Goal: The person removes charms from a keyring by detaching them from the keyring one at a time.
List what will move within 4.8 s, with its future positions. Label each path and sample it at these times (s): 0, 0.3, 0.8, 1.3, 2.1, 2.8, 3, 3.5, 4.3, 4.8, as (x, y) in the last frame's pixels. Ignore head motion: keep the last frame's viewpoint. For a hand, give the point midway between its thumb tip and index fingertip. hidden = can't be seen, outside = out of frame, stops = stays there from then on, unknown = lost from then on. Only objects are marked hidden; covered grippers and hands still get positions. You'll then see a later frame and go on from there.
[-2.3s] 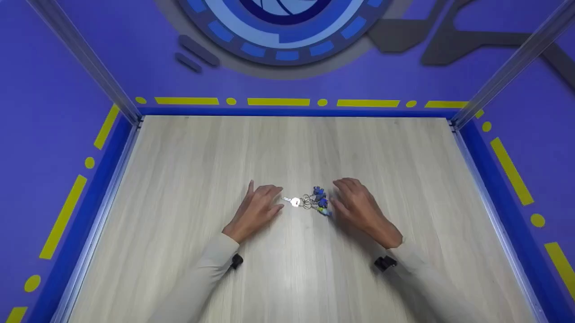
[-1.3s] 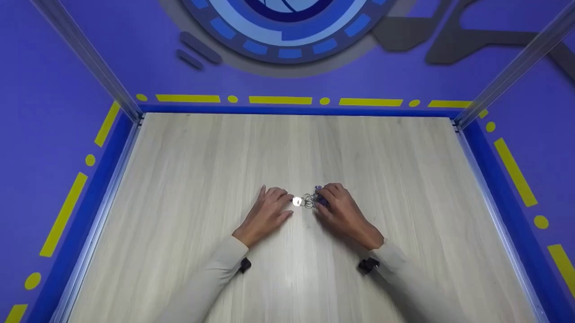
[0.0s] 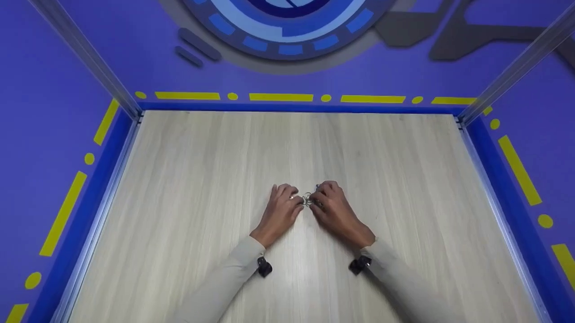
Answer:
right hand: (314, 205) (314, 205) (318, 204) (320, 199) (323, 196) (321, 196) (321, 197) (321, 197) (320, 199) (324, 196)

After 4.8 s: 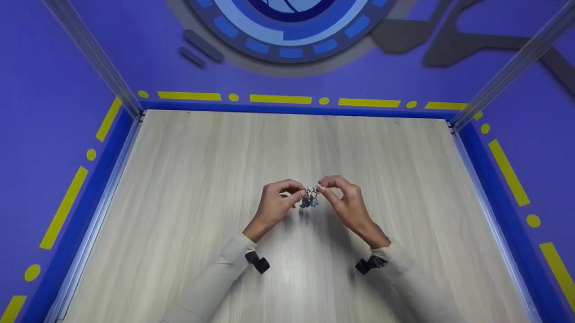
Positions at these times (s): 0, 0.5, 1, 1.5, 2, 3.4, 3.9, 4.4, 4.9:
keyring with silver key and dark blue charms: (307, 197) (307, 200) (309, 199) (308, 195) (306, 198) (309, 206) (309, 203) (307, 203) (309, 210)
left hand: (309, 195) (311, 196) (314, 195) (313, 193) (310, 195) (314, 203) (311, 201) (310, 201) (313, 208)
right hand: (322, 192) (321, 192) (322, 192) (324, 193) (323, 196) (324, 202) (325, 200) (322, 200) (320, 204)

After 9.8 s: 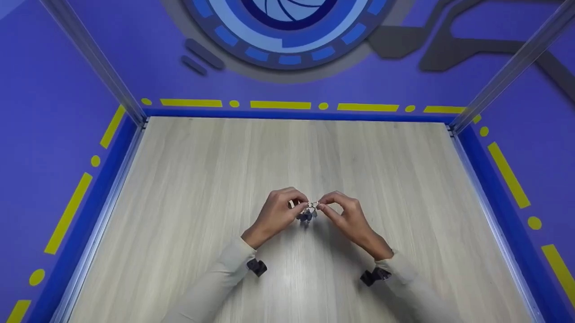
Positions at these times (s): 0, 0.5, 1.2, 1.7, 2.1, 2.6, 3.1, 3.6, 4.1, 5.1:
keyring with silver key and dark blue charms: (305, 212) (307, 208) (308, 206) (301, 205) (298, 205) (295, 203) (297, 203) (302, 203) stops
left hand: (311, 207) (312, 204) (312, 202) (306, 201) (303, 200) (300, 199) (303, 199) (307, 200) stops
right hand: (321, 209) (322, 206) (322, 206) (324, 209) (325, 203) (326, 195) (325, 193) (320, 198) (311, 206) (314, 208)

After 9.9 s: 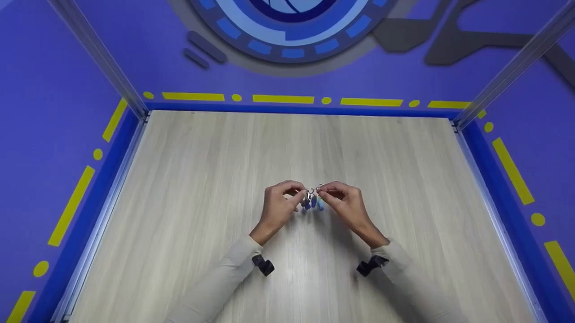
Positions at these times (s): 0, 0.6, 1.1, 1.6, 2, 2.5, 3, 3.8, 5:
left hand: (310, 194) (314, 198) (316, 204) stops

